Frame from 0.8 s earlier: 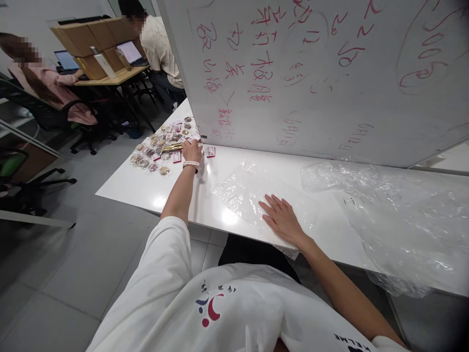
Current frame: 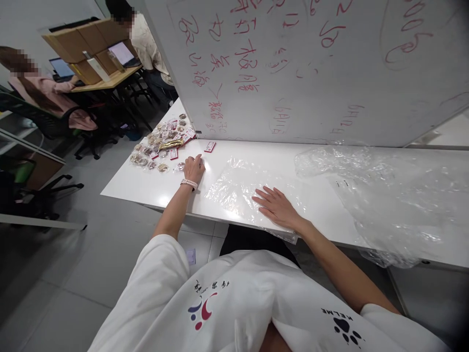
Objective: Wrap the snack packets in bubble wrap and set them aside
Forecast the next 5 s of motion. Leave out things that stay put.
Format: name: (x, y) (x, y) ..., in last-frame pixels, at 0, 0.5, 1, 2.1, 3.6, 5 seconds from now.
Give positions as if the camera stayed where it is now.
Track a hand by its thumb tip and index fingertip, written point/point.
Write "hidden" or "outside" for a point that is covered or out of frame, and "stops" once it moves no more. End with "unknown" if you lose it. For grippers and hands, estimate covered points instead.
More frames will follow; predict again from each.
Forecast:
clear bubble wrap sheet: (248, 194) (259, 196) (263, 199) (272, 205) (280, 205) (268, 201)
round snack in clear packet: hidden hidden (261, 203) (270, 209) hidden hidden
left hand: (201, 165)/(201, 156) (265, 195)/(271, 189) (261, 209)/(262, 195) (267, 241)/(279, 220) (264, 207)/(269, 206) (222, 203)/(216, 208)
right hand: (261, 208)/(252, 198) (284, 194)/(276, 192) (327, 220)/(321, 227) (309, 224)/(304, 210) (271, 222)/(262, 208) (265, 221)/(256, 208)

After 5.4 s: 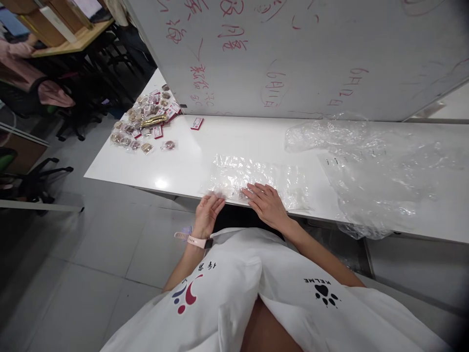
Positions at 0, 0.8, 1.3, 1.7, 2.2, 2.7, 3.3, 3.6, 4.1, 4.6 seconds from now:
clear bubble wrap sheet: (255, 180) (274, 182) (277, 182) (283, 184) (275, 183) (265, 181) (265, 183) (261, 179) (266, 188) (280, 196)
left hand: (217, 192)/(214, 195) (256, 203)/(265, 190) (265, 208)/(268, 195) (263, 206)/(272, 199) (260, 206)/(273, 201) (255, 206)/(258, 197) (257, 198)/(253, 192) (256, 177)/(250, 176) (258, 185)/(259, 164) (260, 187)/(259, 191)
right hand: (251, 201)/(242, 189) (258, 202)/(256, 208) (290, 202)/(304, 188) (310, 207)/(314, 210) (283, 200)/(283, 204) (265, 206)/(256, 198) (269, 200)/(265, 193) (268, 179)/(268, 175) (267, 186)/(276, 186) (265, 198)/(269, 177)

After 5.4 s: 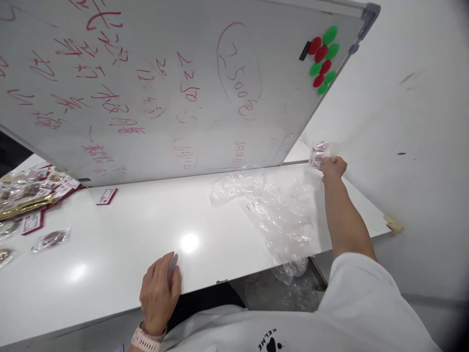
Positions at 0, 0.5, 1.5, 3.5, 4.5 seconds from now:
clear bubble wrap sheet: (267, 194) (291, 166) (287, 169) stops
clear bubble wrap sheet: (242, 186) (242, 186) hidden (189, 241) (185, 240)
left hand: (175, 267)/(175, 254) (177, 267)/(181, 254) (175, 276)/(179, 265) unknown

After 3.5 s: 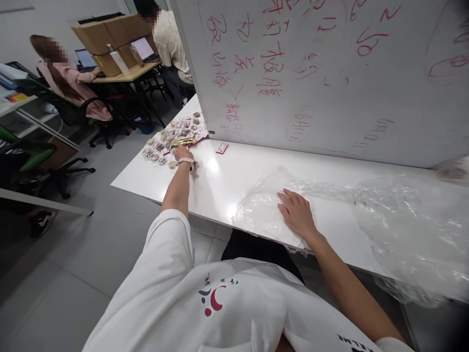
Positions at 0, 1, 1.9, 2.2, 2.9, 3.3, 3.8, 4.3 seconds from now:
clear bubble wrap sheet: (273, 203) (273, 200) (282, 203) (284, 201) (281, 196) (281, 199) (281, 200) (276, 198)
red and white rectangular snack packet: (222, 148) (229, 144) (287, 216) (287, 216) (287, 212) (284, 214) (283, 211) (278, 210)
right hand: (281, 205)/(277, 195) (283, 202)/(279, 192) (304, 251)/(298, 238) (321, 227)/(314, 229) (302, 214)/(297, 204) (292, 214)/(290, 208) (289, 214)/(285, 209) (285, 213)/(281, 206)

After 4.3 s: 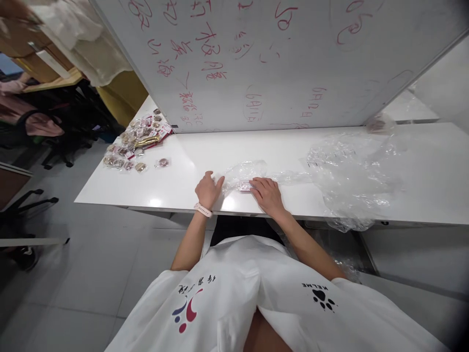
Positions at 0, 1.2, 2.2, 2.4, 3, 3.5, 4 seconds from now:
clear bubble wrap sheet: (244, 177) (256, 177) (262, 179) (258, 177) (253, 175) stops
red and white rectangular snack packet: (247, 187) (250, 188) hidden hidden hidden (253, 181) (250, 177)
left hand: (225, 177)/(218, 176) (243, 183)/(243, 177) (253, 192)/(260, 186) (254, 191)/(259, 188) (250, 191)/(255, 180) (251, 182)/(248, 178) (247, 167)/(246, 172)
right hand: (252, 188)/(249, 183) (252, 190)/(250, 184) (293, 180)/(294, 190) (274, 177)/(276, 186) (251, 183)/(249, 180) (255, 185)/(256, 175) (256, 181)/(253, 176)

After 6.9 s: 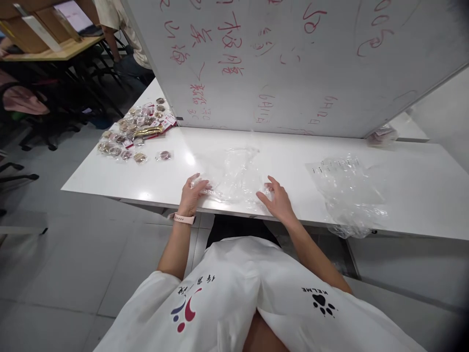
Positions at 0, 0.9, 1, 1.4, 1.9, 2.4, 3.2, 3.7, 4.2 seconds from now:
clear bubble wrap sheet: (234, 177) (254, 181) (255, 178) (249, 177) (252, 175) (248, 174) (252, 178) (251, 170) (251, 166)
round dark red snack in clear packet: (165, 155) (165, 155) (165, 155) (164, 155) (181, 152) (202, 147) (259, 185) (259, 185) (256, 182)
round golden snack in clear packet: (140, 157) (140, 157) (140, 157) (140, 157) (138, 156) (173, 165) (244, 183) stops
left hand: (209, 181)/(201, 174) (250, 184)/(245, 168) (245, 175)/(242, 164) (178, 158)/(172, 153) (151, 156)/(148, 151) (199, 154)/(205, 147) (216, 206)/(220, 205) (223, 169)/(224, 166) (241, 184)/(242, 179)
right hand: (258, 191)/(265, 177) (258, 178)/(255, 167) (251, 174)/(249, 166) (252, 173)/(250, 165) (251, 173)/(250, 165) (257, 168)/(255, 160) (285, 214)/(279, 214) (279, 166)/(277, 165) (260, 184)/(255, 180)

